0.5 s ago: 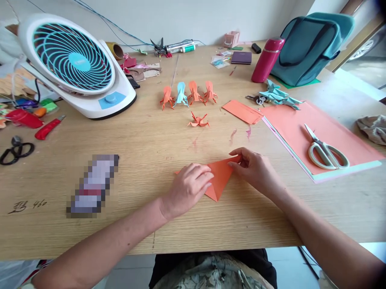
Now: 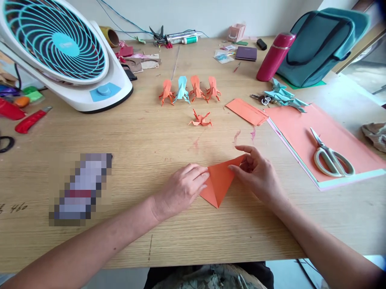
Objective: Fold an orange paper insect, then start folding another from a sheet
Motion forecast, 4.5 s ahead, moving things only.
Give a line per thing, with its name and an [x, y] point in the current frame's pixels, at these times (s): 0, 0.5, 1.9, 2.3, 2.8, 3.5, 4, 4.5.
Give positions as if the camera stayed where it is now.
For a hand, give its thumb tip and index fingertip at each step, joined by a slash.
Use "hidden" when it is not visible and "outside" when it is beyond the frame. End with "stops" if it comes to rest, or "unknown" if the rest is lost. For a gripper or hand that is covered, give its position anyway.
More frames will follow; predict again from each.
left hand: [206, 184]/[211, 179] [200, 183]/[211, 177] [197, 177]/[208, 170] [198, 175]/[208, 169] [198, 174]/[208, 169] [206, 181]/[208, 171] [210, 186]/[217, 171] [210, 186]/[217, 173]
right hand: [231, 166]/[235, 150] [231, 167]/[236, 157] [232, 171]/[225, 168] [234, 172]/[226, 168] [231, 180]/[218, 174] [233, 189]/[219, 185] stops

